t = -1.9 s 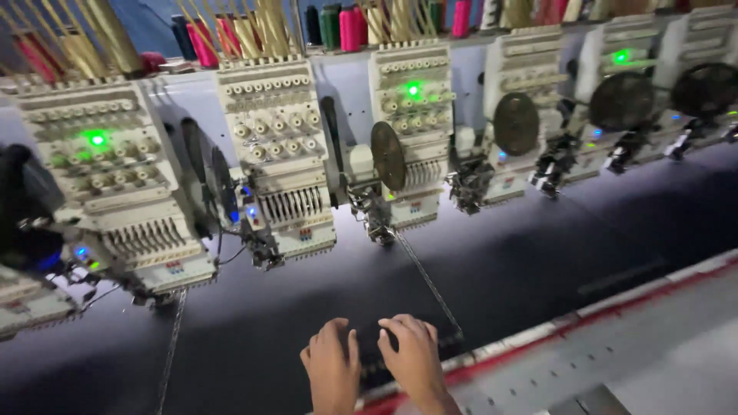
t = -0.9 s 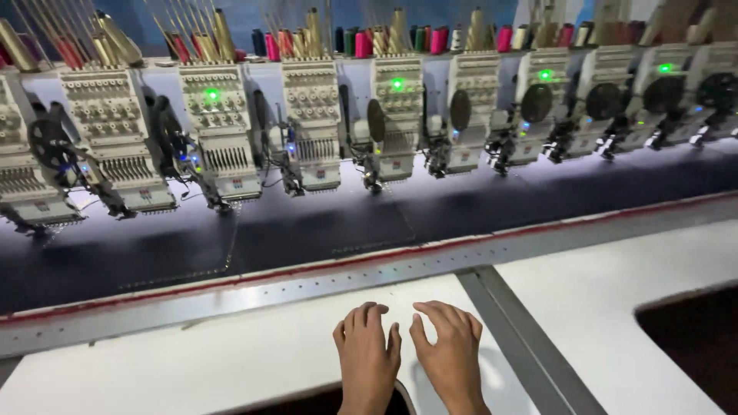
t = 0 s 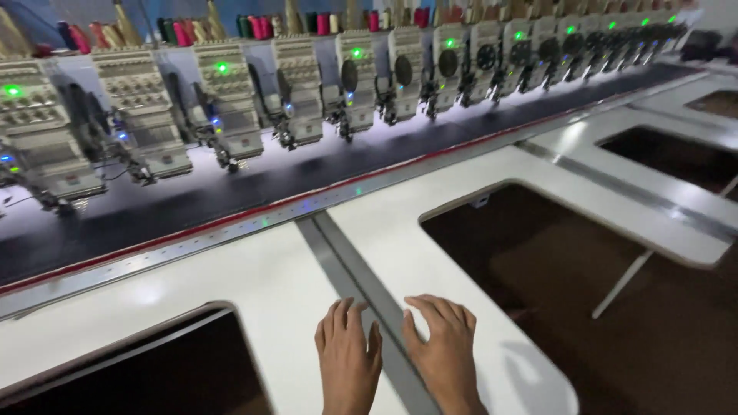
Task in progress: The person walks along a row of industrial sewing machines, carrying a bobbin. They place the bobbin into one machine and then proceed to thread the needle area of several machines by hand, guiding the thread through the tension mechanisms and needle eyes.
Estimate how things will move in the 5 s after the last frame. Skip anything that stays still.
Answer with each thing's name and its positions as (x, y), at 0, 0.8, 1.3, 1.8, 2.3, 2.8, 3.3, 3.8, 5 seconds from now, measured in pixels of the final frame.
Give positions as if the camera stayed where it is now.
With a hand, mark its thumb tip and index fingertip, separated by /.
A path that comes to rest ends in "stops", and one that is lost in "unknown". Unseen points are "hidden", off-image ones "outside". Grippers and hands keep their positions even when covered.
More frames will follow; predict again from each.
thin gold sequin strip: hidden hidden hidden hidden hidden hidden (267, 122) (260, 145) (251, 177)
left hand: (374, 324)/(366, 307) (425, 289)/(413, 275) (399, 260)/(381, 252) (382, 237)/(367, 230) (328, 179)/(318, 176) (289, 139)/(287, 141) (267, 122)/(267, 123) (260, 151)/(260, 152) (239, 182)/(238, 186)
right hand: (407, 317)/(404, 301) (452, 283)/(451, 268) (439, 256)/(434, 242) (415, 223)/(409, 213) (350, 176)/(347, 168) (313, 142)/(306, 137) (281, 139)/(276, 130) (285, 171)/(281, 167) (264, 183)/(262, 173)

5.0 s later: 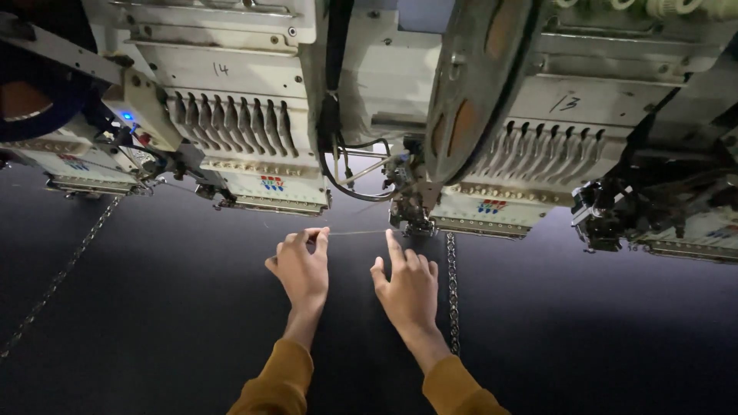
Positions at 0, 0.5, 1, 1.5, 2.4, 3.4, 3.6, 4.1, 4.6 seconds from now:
thin gold sequin strip: hidden hidden hidden hidden hidden outside outside outside (633, 297)
left hand: (326, 230)/(322, 238) (328, 224)/(318, 229) (324, 222)/(312, 230) (359, 280)/(333, 260) (508, 320)/(519, 301) outside outside outside (604, 309)/(594, 297)
right hand: (381, 262)/(390, 231) (367, 254)/(378, 229) (354, 252)/(358, 228) (380, 307)/(370, 286) outside/(500, 406) outside outside outside (651, 354)/(641, 347)

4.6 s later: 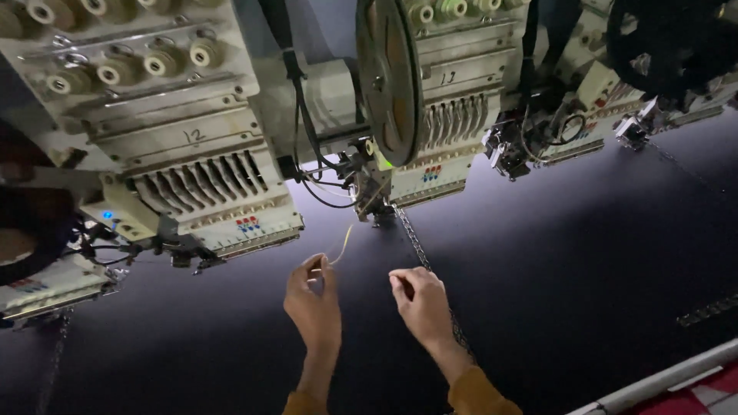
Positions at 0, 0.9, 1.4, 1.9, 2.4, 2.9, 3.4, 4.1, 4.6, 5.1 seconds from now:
thin gold sequin strip: (345, 244) (345, 224) (365, 231) (353, 269) (350, 238) (343, 237) (332, 225) (338, 232) (341, 259) hidden
left hand: (323, 264)/(320, 256) (336, 253)/(321, 238) (365, 229)/(353, 215) (350, 232)/(348, 231) (340, 243)/(338, 244) (333, 247)/(332, 248) (312, 245)/(309, 249) (313, 248)/(299, 254) (316, 376)/(302, 369) outside
right hand: (393, 279)/(390, 277) (360, 260)/(362, 235) (367, 254)/(369, 234) (368, 253)/(373, 240) (363, 257)/(366, 232) (354, 251)/(360, 227) (346, 253)/(345, 229) (342, 259)/(338, 235) (357, 380)/(350, 356) unknown

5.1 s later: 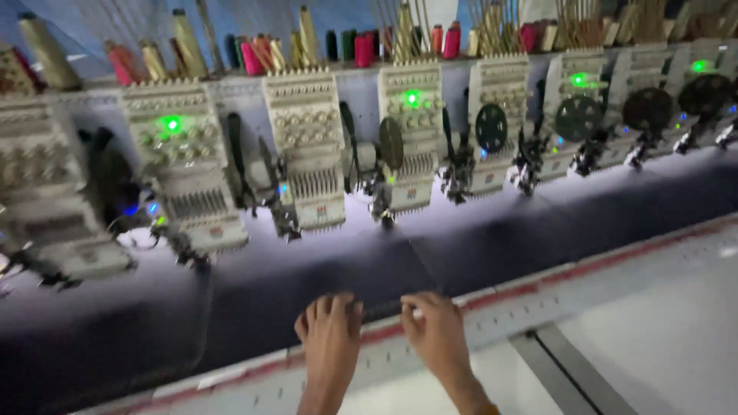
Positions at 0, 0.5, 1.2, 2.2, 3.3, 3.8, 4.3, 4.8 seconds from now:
left hand: (360, 310)/(352, 300) outside outside outside outside (658, 347)/(630, 332) (521, 256)/(512, 251) (400, 189)/(399, 185)
right hand: (405, 309)/(401, 302) outside outside outside outside (714, 350)/(693, 331) (550, 250)/(543, 241) (434, 191)/(428, 186)

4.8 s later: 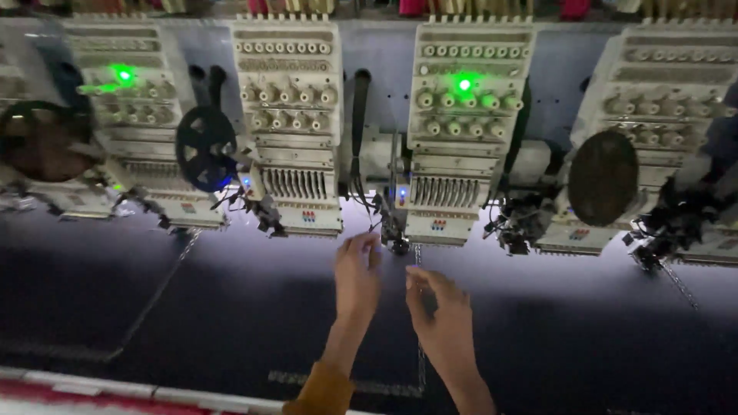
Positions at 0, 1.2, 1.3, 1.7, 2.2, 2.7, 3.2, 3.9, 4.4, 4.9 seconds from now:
thin gold sequin strip: hidden (371, 229) (372, 226) (365, 240) (356, 243) (356, 244) (355, 242) (358, 245) hidden hidden
left hand: (373, 248)/(377, 239) (359, 251)/(357, 246) (352, 251)/(350, 247) (343, 252)/(343, 251) (346, 239)/(343, 242) (343, 241)/(336, 248) (342, 240)/(332, 246) (376, 293)/(355, 278) (381, 311)/(362, 291) (430, 296)/(424, 288)
right hand: (408, 286)/(405, 271) (397, 276)/(393, 269) (393, 280)/(390, 273) (377, 271)/(381, 252) (361, 260)/(367, 245) (356, 257)/(361, 244) (353, 255)/(354, 242) (384, 310)/(380, 291) (389, 325)/(384, 308) (446, 323)/(441, 306)

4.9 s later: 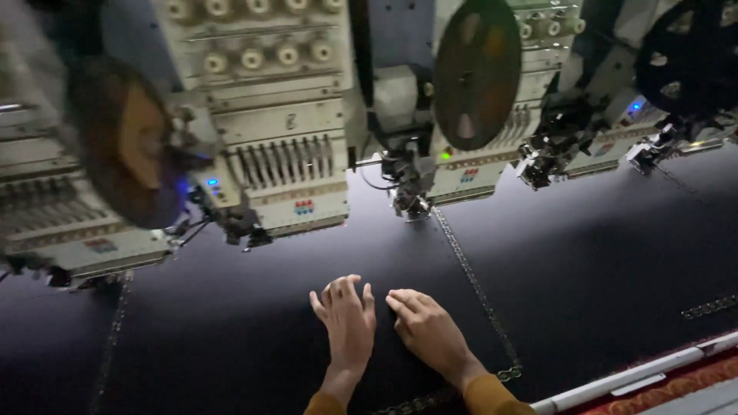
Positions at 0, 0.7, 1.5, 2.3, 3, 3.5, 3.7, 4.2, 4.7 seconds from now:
thin gold sequin strip: hidden (445, 167) (419, 209) (383, 225) (376, 221) (371, 224) (379, 227) (379, 227) hidden
left hand: (369, 290)/(360, 281) (455, 174)/(448, 159) (428, 231)/(426, 221) (369, 223)/(363, 228) (347, 227)/(342, 230) (353, 228)/(342, 235) (360, 246)/(346, 249) (393, 372)/(383, 364) unknown
right hand: (398, 319)/(386, 299) (438, 284)/(426, 268) (425, 261)/(420, 224) (394, 242)/(398, 217) (393, 240)/(402, 214) (390, 241)/(393, 222) (388, 266)/(387, 245) (432, 393)/(423, 375) unknown

